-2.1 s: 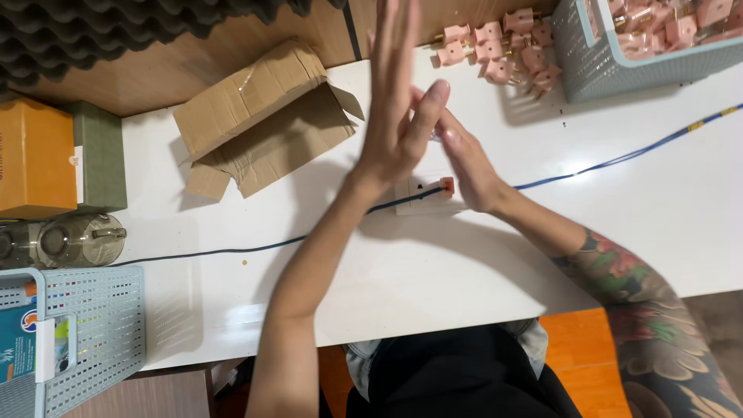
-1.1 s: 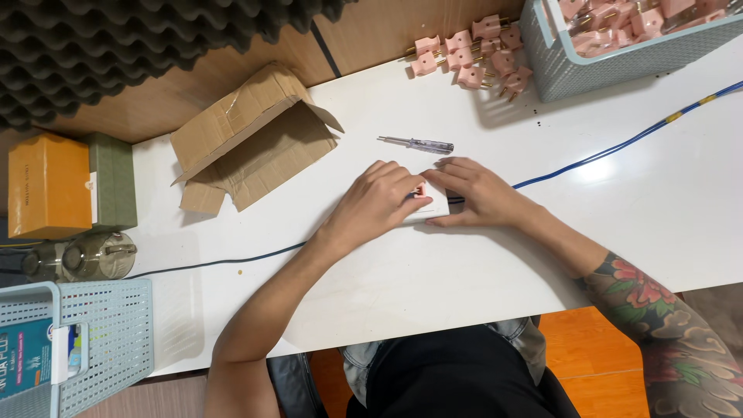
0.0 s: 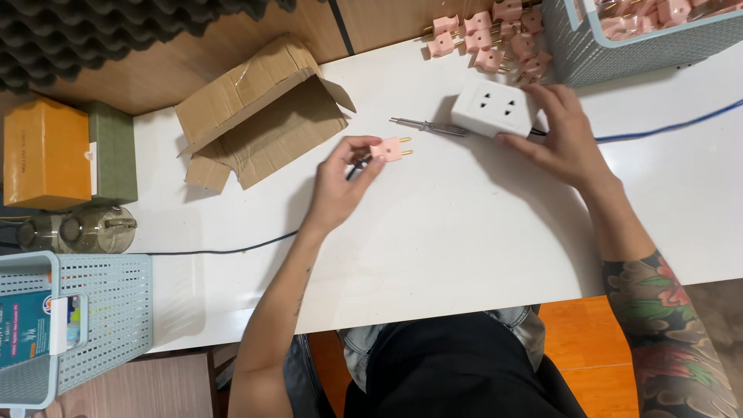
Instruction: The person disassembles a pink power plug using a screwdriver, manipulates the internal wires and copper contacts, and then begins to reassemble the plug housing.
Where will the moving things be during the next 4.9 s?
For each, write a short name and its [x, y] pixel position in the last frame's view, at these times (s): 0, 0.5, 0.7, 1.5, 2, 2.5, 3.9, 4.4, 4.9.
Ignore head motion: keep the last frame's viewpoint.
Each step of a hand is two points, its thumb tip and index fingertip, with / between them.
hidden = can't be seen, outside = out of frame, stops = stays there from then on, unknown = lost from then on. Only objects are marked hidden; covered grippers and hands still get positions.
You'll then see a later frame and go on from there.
pink power plug with cord: [389, 150] [392, 159] [398, 169] [398, 175] [395, 156] [398, 166] [406, 188] stops
clear tester screwdriver: [433, 127] [433, 127] [427, 125] [486, 135] [454, 165] [465, 159] [454, 178] stops
left hand: [382, 160]/[379, 144] [393, 172]/[384, 147] [389, 173]/[397, 163] [401, 182]/[390, 187] [392, 171]/[383, 155] [401, 182]/[393, 173] [418, 202]/[413, 178] [417, 199]/[408, 183] [417, 200]/[407, 186]
right hand: [502, 141]/[521, 89] [495, 113]/[503, 85] [435, 141]/[431, 121] [503, 115]/[491, 120] [456, 159]/[455, 157] [476, 146]/[467, 144] [447, 181]/[465, 163] [437, 192]/[459, 172] [437, 187]/[462, 170]

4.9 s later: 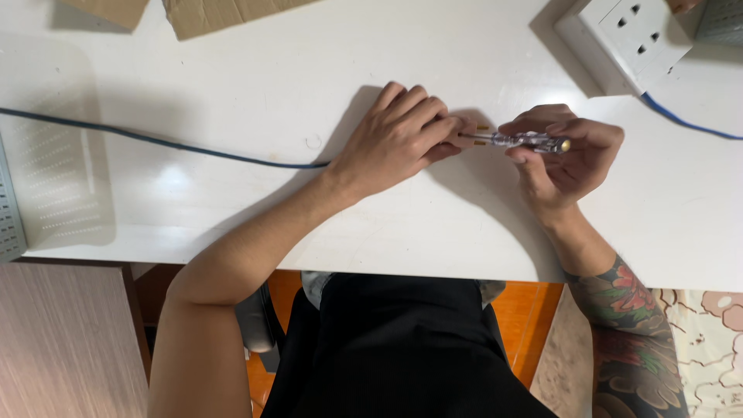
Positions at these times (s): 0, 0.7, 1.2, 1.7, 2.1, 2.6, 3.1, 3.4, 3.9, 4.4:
clear tester screwdriver: [521, 140] [506, 133] [500, 139] [512, 133] [511, 136] [512, 127] [501, 143] [506, 136] [512, 136] [505, 140]
left hand: [459, 145]/[456, 123] [459, 150]/[454, 129] [467, 144]/[456, 140] [469, 147]/[468, 132] [463, 151]/[471, 131] [466, 144]/[468, 128] [468, 146]/[463, 129] stops
right hand: [516, 150]/[564, 139] [516, 136]/[537, 125] [508, 146]/[511, 127] [536, 133]/[536, 120] [515, 153]/[531, 115] [538, 139]/[539, 109] [502, 160]/[523, 144] [518, 157]/[527, 137] [525, 150]/[549, 120] [508, 158]/[524, 143]

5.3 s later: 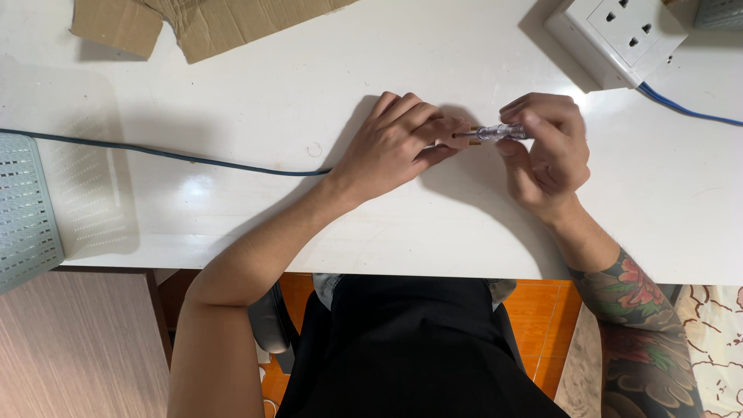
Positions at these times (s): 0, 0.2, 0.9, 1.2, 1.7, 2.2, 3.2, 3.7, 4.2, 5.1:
pink power plug with cord: [455, 134] [456, 134] [456, 134] [455, 120] [449, 116] [449, 109] [457, 119] [454, 117] [424, 64] [420, 62]
clear tester screwdriver: [499, 132] [504, 132] [550, 112] [584, 78] [523, 69] [499, 72] [540, 121] [535, 130] [501, 125] [466, 103]
small metal screw: hidden hidden hidden hidden hidden hidden hidden [444, 134] [444, 131] [429, 107]
left hand: [457, 147]/[454, 130] [457, 149]/[457, 131] [455, 147]/[454, 123] [443, 129]/[455, 109] [425, 109]/[450, 126] [430, 110]/[442, 103] [449, 134]/[442, 145] [443, 129]/[444, 138] [409, 80]/[410, 74] [408, 80]/[403, 74]
right hand: [504, 144]/[523, 112] [504, 148]/[522, 114] [566, 112]/[615, 90] [619, 71]/[670, 38] [523, 78]/[541, 54] [516, 84]/[519, 69] [554, 129]/[561, 114] [545, 137]/[554, 123] [521, 137]/[510, 117] [487, 100]/[483, 87]

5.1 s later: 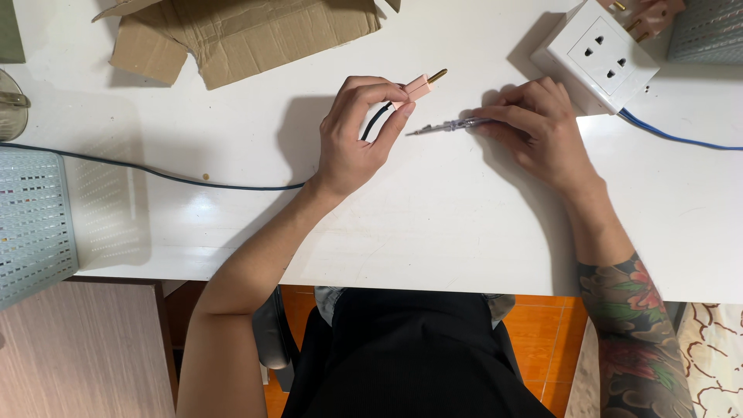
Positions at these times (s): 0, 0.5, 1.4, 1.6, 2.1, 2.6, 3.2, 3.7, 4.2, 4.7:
pink power plug with cord: [416, 88] [409, 80] [402, 76] [408, 82] [402, 82] [403, 78] [396, 71] [399, 76] [395, 71] [386, 64]
clear tester screwdriver: [460, 124] [458, 125] [470, 106] [459, 96] [480, 104] [478, 99] [472, 87] [476, 95] [479, 92] [483, 94]
small metal screw: [425, 128] [419, 96] [419, 96] [419, 96] hidden hidden [413, 84] hidden hidden hidden
small metal nut: [455, 143] [455, 143] [433, 110] [428, 98] [428, 95] [425, 99] [422, 85] [420, 83] [420, 82] [410, 83]
left hand: [405, 103]/[400, 98] [398, 97]/[390, 86] [393, 91]/[384, 83] [397, 97]/[390, 88] [394, 98]/[381, 78] [396, 96]/[379, 67] [390, 90]/[370, 64] [392, 93]/[373, 63] [389, 89]/[369, 58] [381, 81]/[359, 52]
right hand: [480, 122]/[475, 110] [483, 121]/[476, 111] [496, 102]/[492, 89] [480, 92]/[476, 80] [511, 101]/[501, 91] [506, 99]/[498, 87] [496, 86]/[487, 74] [500, 98]/[496, 85] [504, 98]/[502, 84] [507, 97]/[504, 85]

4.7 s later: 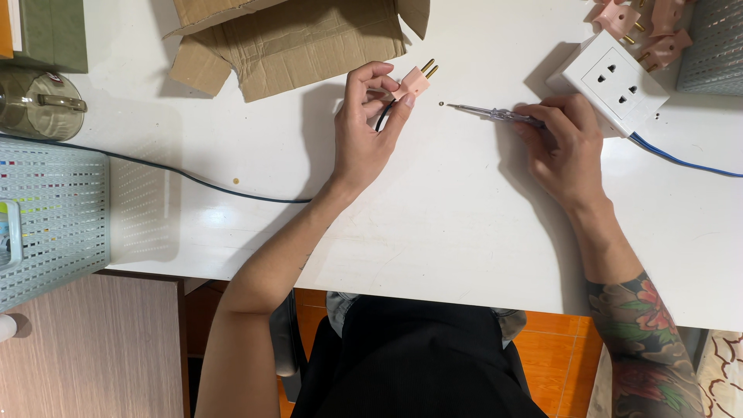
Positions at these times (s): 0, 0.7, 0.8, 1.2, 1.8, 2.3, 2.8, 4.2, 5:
pink power plug with cord: [413, 84] [444, 120] [448, 130] [453, 146] [436, 149] [457, 153] [463, 156] [472, 157] [468, 152]
clear tester screwdriver: [500, 115] [523, 102] [532, 99] [548, 143] [444, 133] [480, 117] [581, 114] [548, 127] [524, 144]
pink plug cover: hidden hidden hidden hidden hidden [472, 130] [509, 81] stops
left hand: [408, 99]/[390, 73] [439, 130]/[430, 92] [446, 140]/[441, 107] [445, 162]/[441, 91] [454, 168]/[441, 82] [453, 167]/[451, 94] [466, 187]/[471, 114] [471, 164]/[480, 137] [469, 155]/[463, 145]
right hand: [523, 119]/[521, 108] [533, 115]/[538, 103] [542, 116]/[551, 101] [545, 153]/[546, 139] [433, 147]/[437, 132] [474, 126]/[475, 111] [584, 116]/[590, 108] [545, 133]/[563, 106] [514, 145]/[547, 135]

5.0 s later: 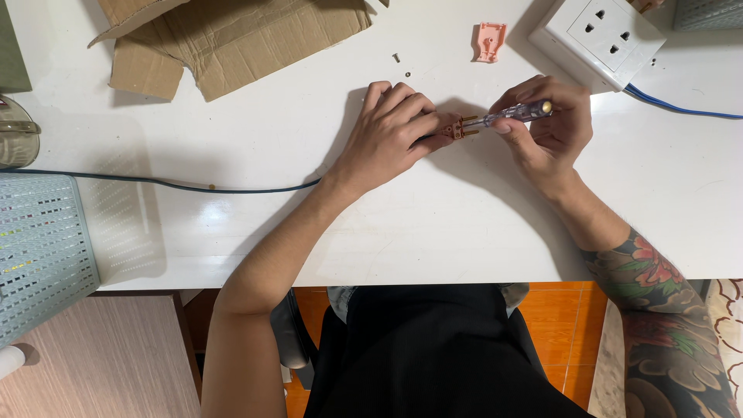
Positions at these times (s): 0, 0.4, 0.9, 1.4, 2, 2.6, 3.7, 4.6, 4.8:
clear tester screwdriver: [509, 115] [505, 121] [486, 124] [485, 122] [491, 117] [491, 121] [496, 117] stops
right hand: [498, 118]/[533, 102] [488, 120]/[527, 109] [480, 131]/[491, 99] [503, 131]/[504, 103] [504, 130]/[508, 103] [507, 135]/[511, 116] [518, 131]/[514, 101] [515, 131]/[513, 101] [519, 126]/[515, 97]

